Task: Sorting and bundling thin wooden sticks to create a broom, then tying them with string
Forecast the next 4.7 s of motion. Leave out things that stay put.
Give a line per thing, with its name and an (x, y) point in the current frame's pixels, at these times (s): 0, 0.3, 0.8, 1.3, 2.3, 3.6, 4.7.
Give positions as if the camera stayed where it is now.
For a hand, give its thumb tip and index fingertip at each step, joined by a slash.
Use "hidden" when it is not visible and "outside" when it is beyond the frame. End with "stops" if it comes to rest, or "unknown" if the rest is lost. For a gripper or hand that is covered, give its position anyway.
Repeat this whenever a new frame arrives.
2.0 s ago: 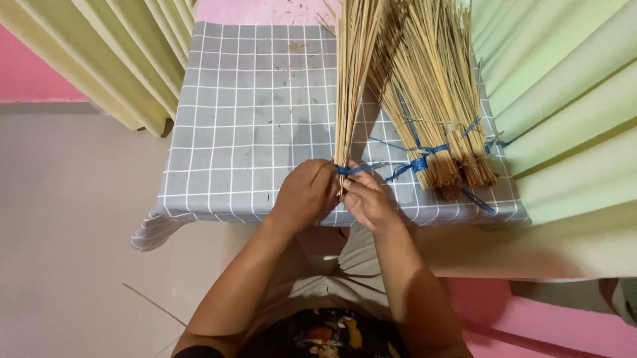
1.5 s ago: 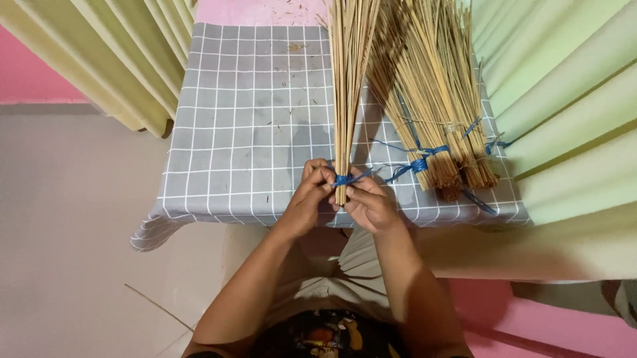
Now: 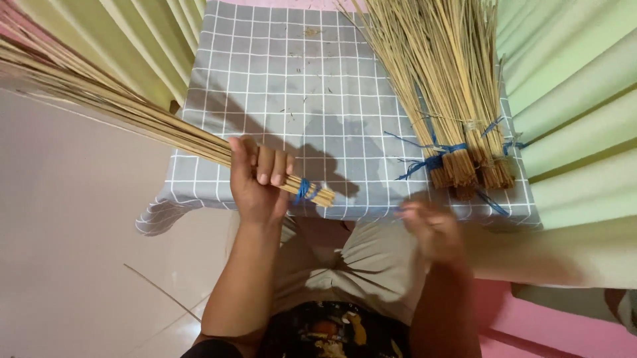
bundle of thin wooden sticks: (149, 117) (158, 119) (160, 134) (166, 100) (159, 107) (204, 89) (193, 81)
blue string: (307, 190) (319, 195) (330, 205) (354, 150) (347, 168) (378, 140) (345, 28)
left hand: (226, 141)/(249, 165) (243, 143)/(262, 169) (239, 149)/(258, 170) (232, 120)/(248, 133) (242, 119)/(269, 143) (239, 115)/(246, 142) (245, 122)/(246, 141)
right hand: (414, 215)/(404, 211) (467, 205)/(457, 201) (344, 215)/(336, 196) (499, 124)/(500, 101) (337, 166)/(340, 165) (385, 128)/(386, 128) (356, 13)/(354, 6)

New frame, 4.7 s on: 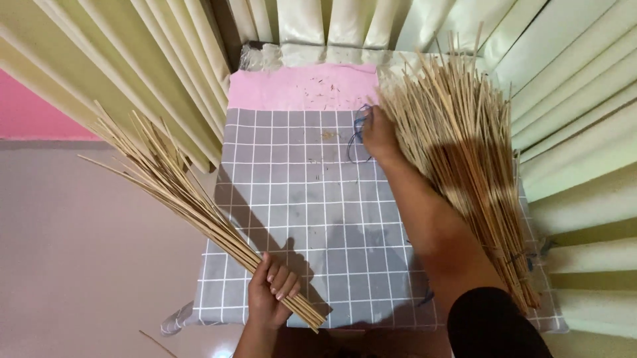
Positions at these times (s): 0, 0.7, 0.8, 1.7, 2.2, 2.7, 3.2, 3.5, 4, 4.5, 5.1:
bundle of thin wooden sticks: (209, 221) (213, 216) (212, 214) (205, 206) (204, 208) (211, 204) (308, 187) (362, 197) (363, 196) (422, 196) (381, 199)
blue string: (358, 131) (388, 111) (389, 113) (366, 63) (363, 149) stops
small bunch of loose wooden sticks: hidden hidden hidden hidden hidden hidden hidden hidden hidden (277, 219) (269, 232)
left hand: (264, 255)/(266, 280) (266, 252)/(267, 276) (266, 253)/(268, 277) (268, 249)/(270, 273) (270, 249)/(270, 273) (275, 245)/(274, 275) (350, 263)/(346, 270) (358, 297)/(354, 276) (355, 315)/(352, 286) (270, 310)/(269, 295) (354, 328)/(347, 316)
right hand: (369, 119)/(367, 110) (393, 107)/(393, 108) (393, 105)/(392, 108) (380, 63)/(379, 47) (374, 102)/(369, 78) (362, 185)/(354, 185) (338, 301)/(328, 293) (357, 278)/(349, 283) (351, 288)/(347, 299) (391, 274)/(386, 273) (362, 285)/(354, 280)

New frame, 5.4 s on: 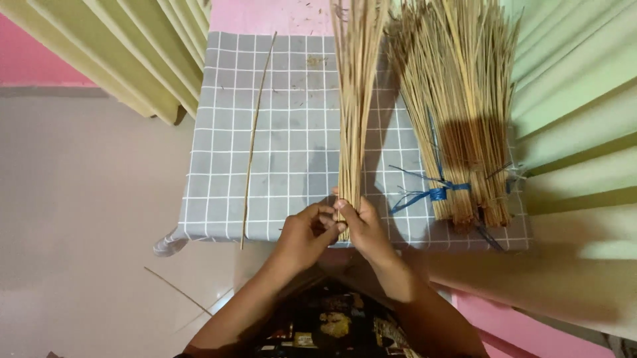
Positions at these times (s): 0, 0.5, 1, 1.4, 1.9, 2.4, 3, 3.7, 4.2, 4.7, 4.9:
bundle of thin wooden sticks: (353, 119) (376, 110) (419, 107) (382, 105) (349, 104) (393, 103) (344, 110) (388, 92) (379, 93) (351, 104) (366, 110)
small bunch of loose wooden sticks: (253, 139) (253, 139) (248, 133) (252, 124) (247, 132) (247, 132) (247, 132) (254, 127) (250, 124) (251, 135) (251, 135)
left hand: (338, 226)/(337, 214) (326, 222)/(328, 212) (235, 222)/(236, 214) (245, 203)/(236, 193) (333, 214)/(325, 200) (255, 210)/(256, 198) (323, 220)/(321, 209) (251, 192)/(235, 183) (243, 189)/(241, 182) (325, 211)/(325, 211) (302, 218)/(307, 212)
right hand: (339, 199)/(331, 195) (350, 186)/(344, 184) (379, 184)/(374, 175) (355, 190)/(348, 184) (329, 191)/(326, 181) (359, 187)/(355, 177) (328, 198)/(327, 194) (357, 189)/(352, 177) (351, 186)/(345, 176) (330, 195)/(326, 190) (343, 199)/(341, 189)

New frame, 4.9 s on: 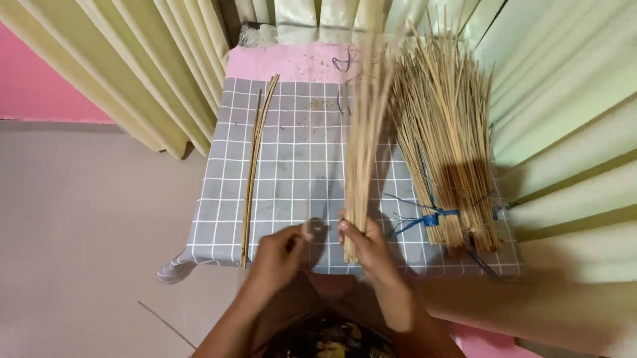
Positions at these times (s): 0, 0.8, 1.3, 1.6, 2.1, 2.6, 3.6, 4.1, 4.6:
bundle of thin wooden sticks: (362, 144) (368, 156) (353, 159) (375, 138) (376, 138) (363, 135) (356, 139) (386, 142) (332, 144)
small bunch of loose wooden sticks: (253, 169) (253, 169) (253, 169) (253, 169) (253, 169) (253, 169) (253, 169) (258, 152) (254, 160)
left hand: (303, 241)/(308, 236) (310, 255)/(305, 248) (330, 256)/(334, 252) (287, 234)/(293, 226) (265, 218)/(262, 218) (341, 229)/(341, 225) (313, 234)/(320, 228) (259, 215)/(254, 222) (324, 241)/(326, 240)
right hand: (342, 224)/(339, 216) (343, 240)/(342, 236) (335, 238)/(333, 236) (351, 216)/(347, 208) (356, 211)/(350, 204) (341, 219)/(337, 210) (339, 215)/(334, 209) (354, 216)/(349, 211) (330, 229)/(324, 219)

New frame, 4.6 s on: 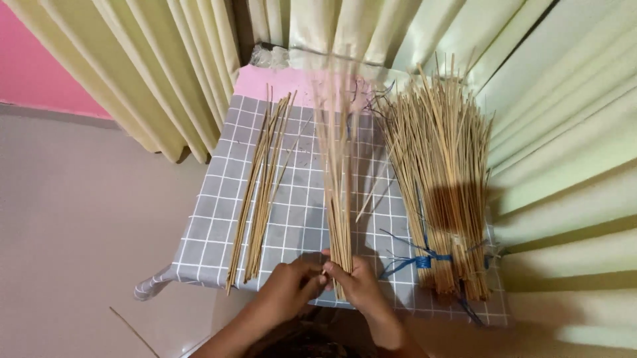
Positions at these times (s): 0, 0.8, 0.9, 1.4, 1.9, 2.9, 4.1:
bundle of thin wooden sticks: (338, 179) (396, 181) (394, 180) (389, 178) (369, 170) (373, 185) (379, 179)
small bunch of loose wooden sticks: (259, 189) (272, 182) (268, 183) (266, 177) (265, 183) (266, 180) (268, 187)
left hand: (321, 281)/(323, 279) (287, 229)/(275, 211) (286, 217)/(255, 187) (256, 213)/(251, 192) (326, 266)/(330, 263) (271, 238)/(273, 232) (273, 248)/(272, 249)
right hand: (328, 266)/(321, 253) (360, 255)/(354, 248) (358, 255)/(353, 249) (355, 257)/(350, 250) (338, 250)/(335, 244) (346, 260)/(342, 252) (353, 253)/(349, 238)

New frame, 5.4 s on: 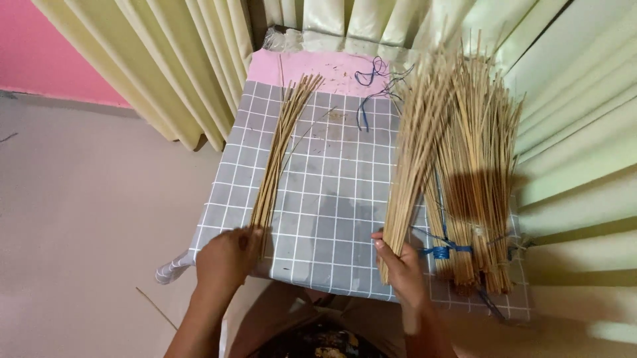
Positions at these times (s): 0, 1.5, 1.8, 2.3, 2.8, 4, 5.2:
bundle of thin wooden sticks: (411, 169) (378, 166) (395, 165) (401, 175) (402, 176) (412, 168) (438, 160)
left hand: (258, 231)/(246, 246) (344, 267)/(342, 260) (299, 248)/(305, 238) (263, 222)/(256, 221) (265, 210)/(261, 209) (265, 234)/(269, 229) (259, 220)/(253, 226)
right hand: (379, 244)/(371, 238) (346, 250)/(344, 243) (361, 242)/(357, 239) (369, 244)/(361, 243) (371, 242)/(362, 242) (372, 241)/(367, 235) (390, 234)/(384, 228)

